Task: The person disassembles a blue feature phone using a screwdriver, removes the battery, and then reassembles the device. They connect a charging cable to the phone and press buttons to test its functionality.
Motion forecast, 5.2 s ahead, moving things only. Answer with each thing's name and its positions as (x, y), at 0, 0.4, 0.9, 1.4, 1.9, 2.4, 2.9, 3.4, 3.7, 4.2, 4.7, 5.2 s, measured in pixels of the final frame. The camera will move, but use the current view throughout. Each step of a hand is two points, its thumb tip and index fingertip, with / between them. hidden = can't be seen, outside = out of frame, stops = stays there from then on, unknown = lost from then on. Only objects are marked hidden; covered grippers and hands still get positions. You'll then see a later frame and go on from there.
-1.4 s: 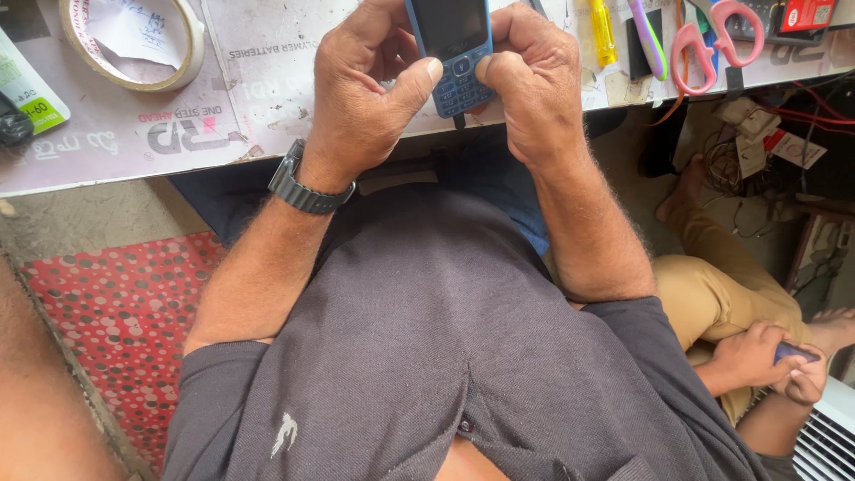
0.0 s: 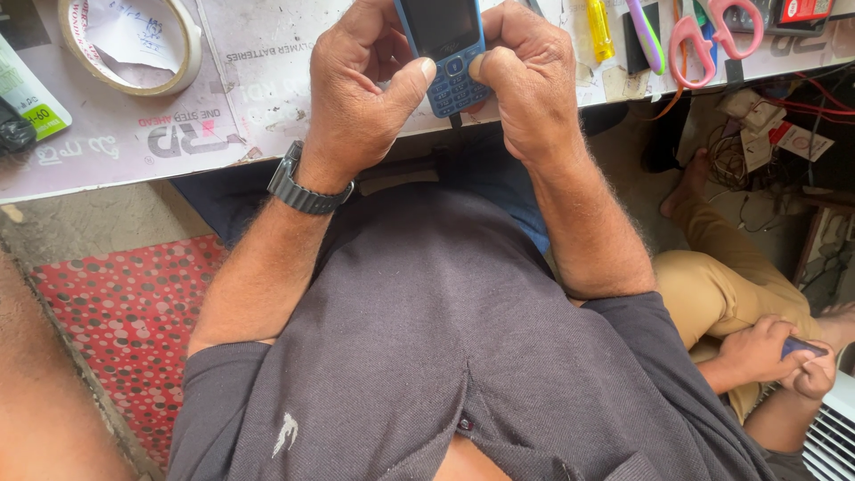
blue feature phone: (446, 47) (441, 36) (440, 43) (445, 57) (444, 53) (488, 84) (461, 78) (479, 90) (479, 90) (468, 93) (472, 35) (467, 71)
left hand: (429, 64)/(425, 19) (425, 64)/(427, 16) (424, 64)/(423, 23) (424, 62)/(418, 41) (424, 59)/(420, 31) (475, 82)/(479, 52) (461, 35)/(505, 22) (409, 12)/(533, 46) (419, 23)/(515, 39) (401, 18)/(510, 39) (404, 7)/(525, 38) (482, 52)/(515, 21)
right hand: (484, 63)/(460, 47) (482, 62)/(459, 48) (481, 60)/(458, 47) (481, 62)/(457, 58) (481, 60)/(457, 59) (507, 122)/(495, 84) (462, 207)/(506, 132) (457, 271)/(577, 142) (477, 196)/(550, 136) (490, 153)/(522, 112) (411, 190)/(452, 70) (491, 146)/(515, 126)

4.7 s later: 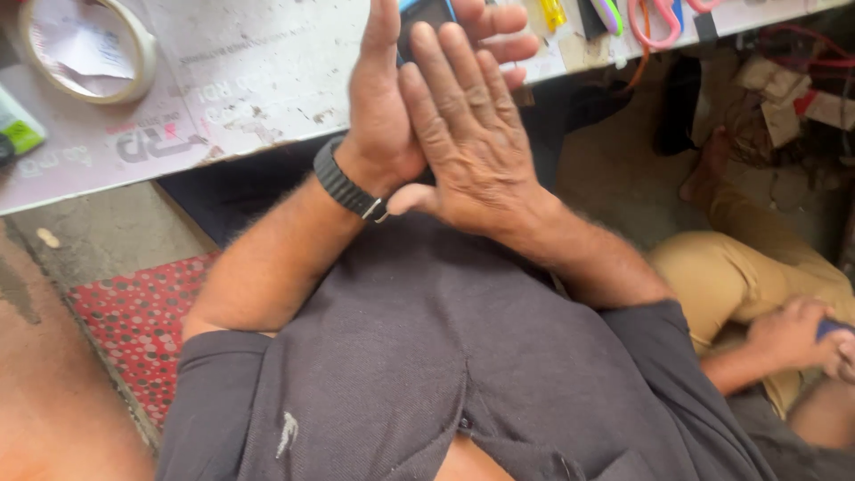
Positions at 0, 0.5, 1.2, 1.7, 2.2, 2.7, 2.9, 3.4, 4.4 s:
blue feature phone: (425, 19) (421, 55) (471, 58) (452, 33) (452, 37) (450, 26) (447, 29) (406, 9) (457, 53)
left hand: outside/(479, 16) (422, 30)/(468, 0) (420, 34)/(461, 9) outside/(486, 4) outside/(478, 5) outside outside/(474, 5) outside/(430, 11) outside
right hand: (384, 181)/(409, 56) (458, 130)/(477, 106) (489, 118)/(484, 99) (473, 107)/(496, 98) (465, 107)/(487, 100) (464, 104)/(484, 102) (462, 103)/(481, 100) (447, 106)/(464, 101) (465, 106)/(484, 106)

